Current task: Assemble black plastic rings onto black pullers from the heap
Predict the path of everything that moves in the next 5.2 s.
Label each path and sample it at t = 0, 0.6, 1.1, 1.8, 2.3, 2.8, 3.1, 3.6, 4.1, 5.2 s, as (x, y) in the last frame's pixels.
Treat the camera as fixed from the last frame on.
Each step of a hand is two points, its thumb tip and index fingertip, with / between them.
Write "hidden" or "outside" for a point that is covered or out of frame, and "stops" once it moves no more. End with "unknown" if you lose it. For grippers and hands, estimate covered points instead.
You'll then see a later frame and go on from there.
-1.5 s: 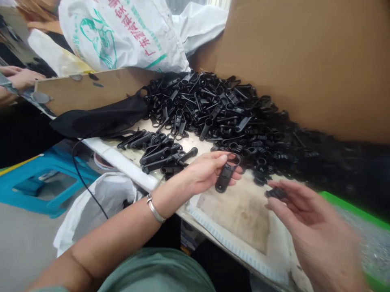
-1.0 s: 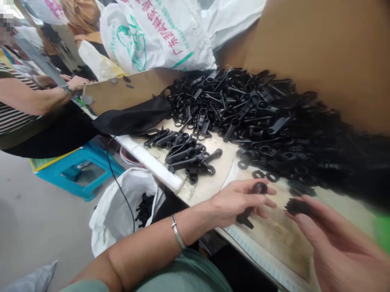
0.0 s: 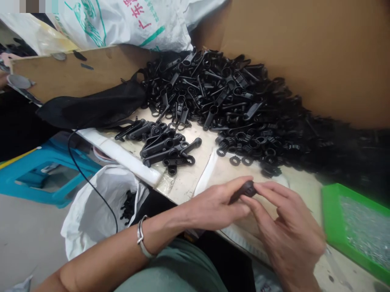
black plastic puller: (241, 192) (237, 183) hidden hidden hidden hidden hidden hidden hidden hidden
black plastic ring: (249, 189) (242, 181) hidden hidden hidden hidden hidden hidden hidden hidden
black plastic puller: (210, 118) (210, 118) (207, 119) (226, 170) (223, 182) (222, 185) (226, 187) (232, 185) (233, 196) hidden
black plastic ring: hidden hidden hidden hidden (286, 144) (246, 189) (243, 181) (238, 179) (240, 194) hidden
left hand: (254, 209)/(261, 186) (239, 189)/(249, 177) (150, 129)/(158, 122) (239, 170)/(241, 159) (234, 181)/(231, 161) (228, 190)/(230, 167) (234, 199)/(243, 174) (236, 200)/(250, 179) (244, 204)/(255, 212) (144, 133)/(150, 122)
right hand: (253, 192)/(257, 186) (241, 187)/(234, 198) (209, 114)/(208, 110) (256, 148)/(249, 148) (283, 146)/(280, 141) (248, 190)/(239, 187) (244, 186)/(244, 176) (239, 184)/(238, 176) (239, 196)/(240, 213) (180, 124)/(187, 124)

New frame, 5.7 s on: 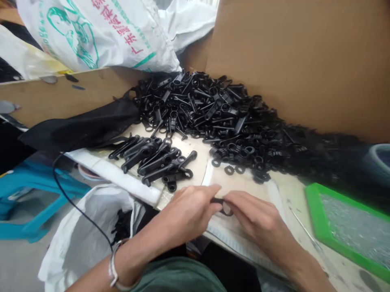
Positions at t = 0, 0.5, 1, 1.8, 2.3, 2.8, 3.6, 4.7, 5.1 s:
black plastic puller: (221, 204) (221, 188) (226, 191) (232, 201) (233, 207) (236, 193) (238, 199) hidden hidden
black plastic ring: hidden hidden (239, 196) (244, 188) (240, 191) (240, 191) (242, 197) hidden hidden
left hand: (222, 204)/(226, 192) (220, 193)/(221, 184) (225, 194)/(225, 190) (246, 216)/(243, 183) (248, 213)/(250, 184) unknown
right hand: (235, 204)/(226, 208) (233, 174)/(226, 170) (239, 197)/(231, 194) (247, 194)/(247, 181) (246, 197)/(241, 186) (244, 200)/(239, 189) (245, 199)/(242, 201) (185, 139)/(186, 139) (210, 151)/(211, 151)

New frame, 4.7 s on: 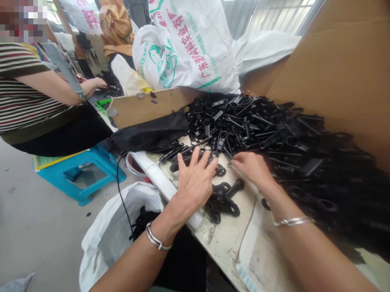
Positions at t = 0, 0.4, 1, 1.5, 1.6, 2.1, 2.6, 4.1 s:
black plastic puller: hidden (268, 183) (288, 252) (280, 254) (287, 257) (291, 261) (300, 273) hidden
black plastic ring: hidden hidden (341, 250) (335, 275) (347, 278) (303, 255) (313, 273) hidden
left hand: (211, 171)/(218, 160) (228, 177)/(229, 168) (310, 268)/(303, 249) (302, 281)/(288, 228) (307, 289)/(302, 240) (307, 285)/(320, 255) (311, 281)/(328, 273) (314, 283)/(301, 246)
right hand: (232, 161)/(232, 161) (282, 194)/(274, 190) (350, 261)/(337, 252) (339, 284)/(328, 264) (339, 282)/(335, 261) (308, 264)/(303, 253) (315, 276)/(299, 273) (326, 239)/(317, 230)

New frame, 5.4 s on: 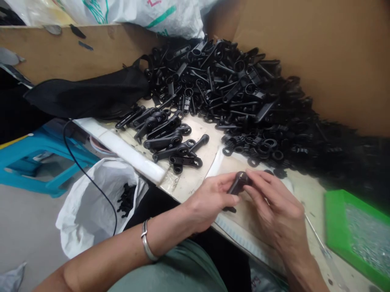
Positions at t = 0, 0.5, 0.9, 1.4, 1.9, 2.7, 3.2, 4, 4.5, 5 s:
black plastic puller: (235, 189) (235, 184) (228, 175) (167, 131) (160, 139) (169, 150) stops
black plastic ring: (247, 180) (242, 184) (230, 174) hidden hidden hidden hidden hidden hidden hidden
black plastic puller: hidden hidden hidden hidden (266, 142) (238, 188) (224, 194) (233, 197) (226, 197) (226, 189)
black plastic ring: hidden hidden hidden hidden hidden hidden hidden (242, 187) (233, 191) (229, 188)
left hand: (248, 205)/(258, 175) (243, 192)/(252, 182) (225, 180)/(232, 183) (176, 140)/(182, 134) (201, 148)/(207, 141) (230, 183)/(230, 182) (237, 204)/(230, 201) (241, 221)/(257, 191) (237, 209)/(239, 206) (224, 197)/(232, 193)
right hand: (248, 185)/(245, 173) (250, 194)/(243, 178) (229, 171)/(226, 187) (226, 140)/(225, 144) (293, 139)/(288, 142) (270, 186)/(269, 190) unknown

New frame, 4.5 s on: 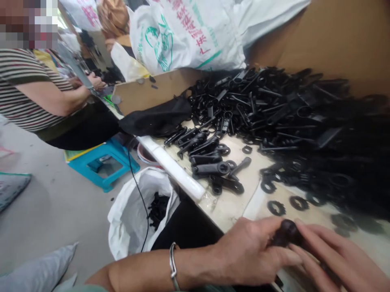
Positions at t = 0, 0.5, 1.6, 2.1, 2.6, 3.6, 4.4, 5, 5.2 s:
black plastic puller: (282, 235) (279, 224) hidden hidden hidden hidden hidden hidden hidden
black plastic ring: (291, 230) (284, 224) hidden hidden hidden hidden hidden hidden hidden
black plastic puller: (331, 267) (331, 267) (348, 257) (348, 268) (317, 240) (301, 229) (252, 215) (231, 209) (231, 209)
black plastic ring: hidden hidden outside (363, 270) (346, 243) (306, 228) hidden hidden hidden
black plastic puller: hidden hidden hidden hidden hidden hidden (310, 147) (274, 225) (267, 218)
left hand: (301, 256)/(303, 253) (280, 235)/(289, 232) (332, 281)/(345, 285) (309, 258)/(316, 267) (336, 272)/(357, 238) (307, 240)/(315, 253) (247, 183)/(250, 179) (293, 233)/(295, 230) (285, 235)/(285, 208)

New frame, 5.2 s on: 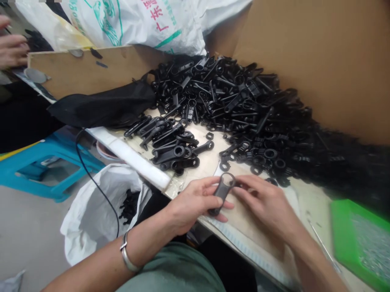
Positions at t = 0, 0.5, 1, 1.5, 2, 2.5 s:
black plastic puller: (221, 193) (228, 197) (232, 199) (238, 206) (248, 206) (225, 187)
black plastic ring: (239, 184) (250, 199) (240, 188) (246, 195) (257, 205) hidden
left hand: (232, 203)/(235, 182) (236, 215)/(242, 185) (240, 219)/(255, 187) (236, 219)/(256, 193) (247, 219)/(266, 202) (233, 198)/(234, 183)
right hand: (237, 187)/(231, 183) (252, 199)/(245, 195) (245, 196)/(242, 185) (249, 203)/(250, 189) (262, 209)/(257, 193) unknown

